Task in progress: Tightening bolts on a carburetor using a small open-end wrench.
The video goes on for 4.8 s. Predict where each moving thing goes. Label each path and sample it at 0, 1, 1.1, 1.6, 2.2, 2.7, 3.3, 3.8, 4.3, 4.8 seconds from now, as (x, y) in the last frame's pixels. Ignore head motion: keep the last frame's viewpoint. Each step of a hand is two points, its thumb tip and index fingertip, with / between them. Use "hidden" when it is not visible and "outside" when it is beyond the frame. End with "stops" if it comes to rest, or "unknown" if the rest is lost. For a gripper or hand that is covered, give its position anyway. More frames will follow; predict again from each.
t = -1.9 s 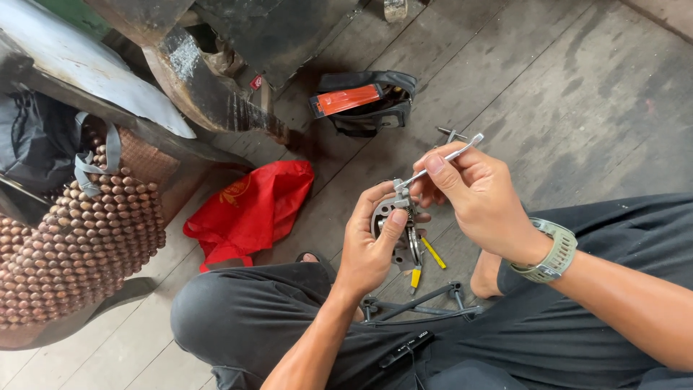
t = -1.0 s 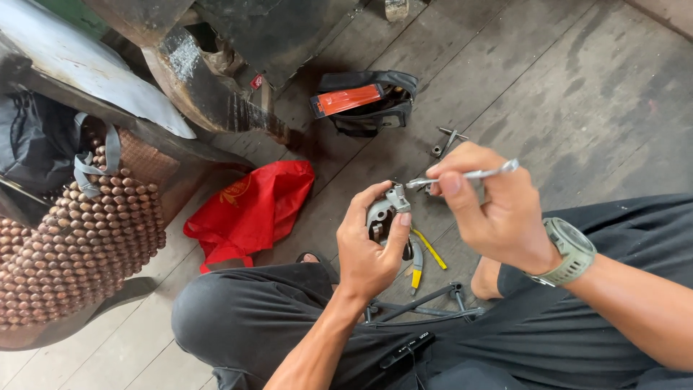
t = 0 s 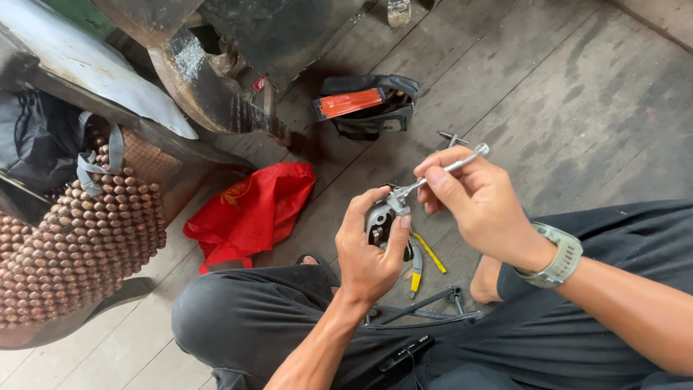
small silver combination wrench: (440, 173) (445, 191) (440, 197) (437, 204) (452, 159) (442, 210) (438, 212) (441, 169) (455, 189) (433, 220)
right hand: (433, 173)/(420, 173) (426, 192)/(420, 180) (422, 197)/(416, 188) (420, 199)/(412, 192) (456, 148)/(431, 159) (426, 209)/(419, 200) (422, 212)/(411, 201) (444, 155)/(422, 171) (437, 184)/(429, 187) (415, 217)/(409, 209)

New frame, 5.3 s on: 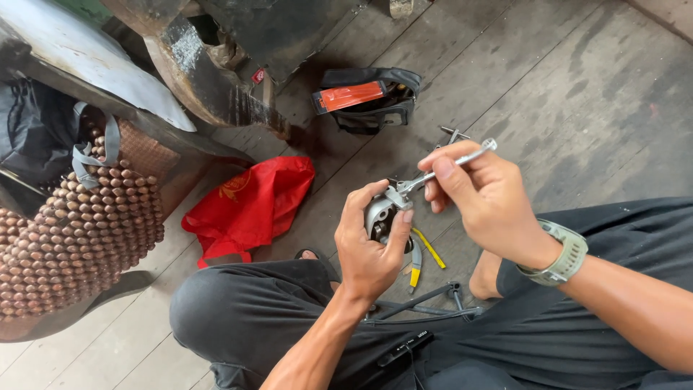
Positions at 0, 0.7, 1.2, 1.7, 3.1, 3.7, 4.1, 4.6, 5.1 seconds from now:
small silver combination wrench: (446, 167) (456, 183) (431, 219) (446, 166) (431, 220) (441, 168) (453, 153) (442, 192) (432, 217)
left hand: (405, 213)/(383, 183) (403, 210)/(380, 182) (405, 209)/(383, 183) (407, 214)/(383, 180) (407, 211)/(395, 175) (407, 212)/(393, 174) (406, 212)/(390, 173) (407, 211)/(387, 172) (409, 213)/(395, 175)
right hand: (445, 162)/(424, 168) (434, 183)/(430, 180) (412, 217)/(409, 210) (443, 162)/(427, 165) (415, 219)/(411, 213) (438, 161)/(424, 166) (453, 144)/(433, 153) (425, 190)/(418, 189) (416, 215)/(412, 209)

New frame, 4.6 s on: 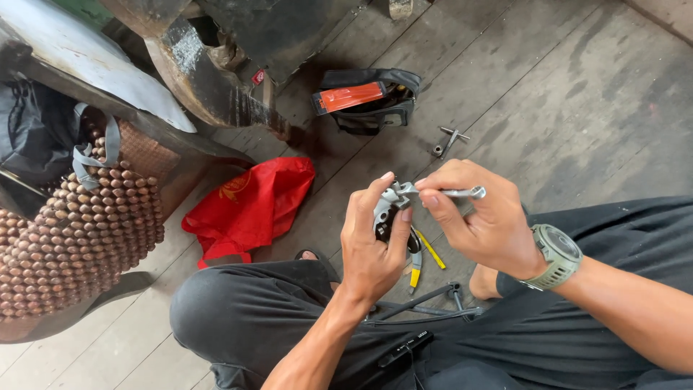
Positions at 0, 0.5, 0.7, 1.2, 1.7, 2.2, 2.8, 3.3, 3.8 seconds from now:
small silver combination wrench: (442, 192) (432, 217) (428, 222) (450, 178) (448, 168) (441, 166) (460, 179) (437, 220) (429, 223)
left hand: (407, 211)/(387, 172) (409, 214)/(395, 176) (409, 214)/(396, 177) (412, 216)/(396, 177) (414, 217)/(398, 180) (419, 225)/(404, 185) (413, 220)/(401, 182) stops
right hand: (425, 190)/(418, 189) (415, 215)/(412, 209) (415, 221)/(409, 213) (443, 177)/(431, 178) (445, 162)/(429, 171) (442, 156)/(421, 170) (445, 178)/(437, 180) (418, 216)/(414, 210) (416, 221)/(412, 212)

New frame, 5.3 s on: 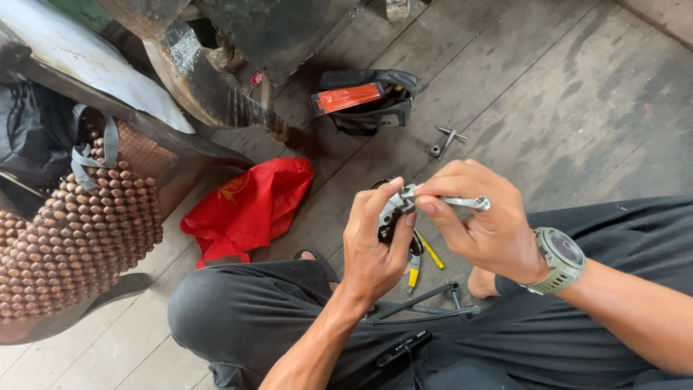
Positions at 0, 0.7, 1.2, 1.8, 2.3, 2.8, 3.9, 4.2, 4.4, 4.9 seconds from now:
small silver combination wrench: (444, 199) (445, 192) (453, 156) (427, 224) (446, 167) (461, 167) (440, 169) (442, 164) (458, 157) (440, 207)
right hand: (424, 197)/(415, 196) (422, 187)/(411, 190) (444, 150)/(427, 164) (407, 216)/(407, 212) (435, 163)/(422, 177) (443, 163)/(435, 169) (431, 160)/(417, 175) (434, 156)/(418, 172) (444, 153)/(431, 166) (417, 203)/(413, 199)

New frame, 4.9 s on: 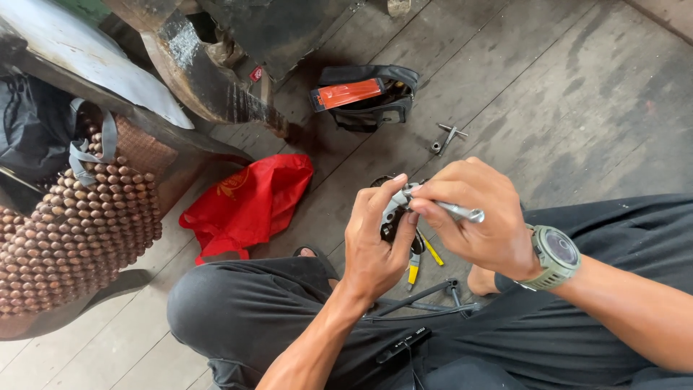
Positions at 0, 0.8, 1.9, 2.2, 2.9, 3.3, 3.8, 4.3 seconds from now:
small silver combination wrench: (442, 205) (450, 180) (447, 157) (451, 160) (442, 178) stops
right hand: (418, 200)/(414, 197) (428, 176)/(417, 185) (441, 145)/(423, 167) (454, 143)/(428, 173) (412, 199)/(412, 191) (411, 203)/(409, 199) (410, 192)/(401, 196) (410, 195)/(402, 194)

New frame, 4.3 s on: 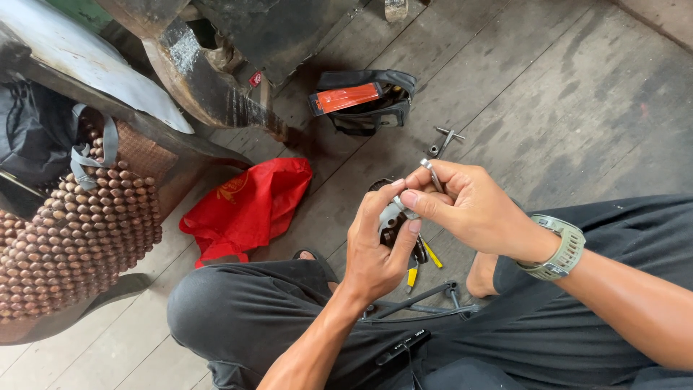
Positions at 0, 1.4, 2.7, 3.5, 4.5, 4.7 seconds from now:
left hand: (414, 220)/(398, 182) (416, 220)/(398, 179) (418, 221)/(391, 175) (415, 223)/(385, 176) stops
right hand: (407, 197)/(399, 196) (405, 206)/(405, 196) (406, 197)/(399, 192) (411, 192)/(404, 180) stops

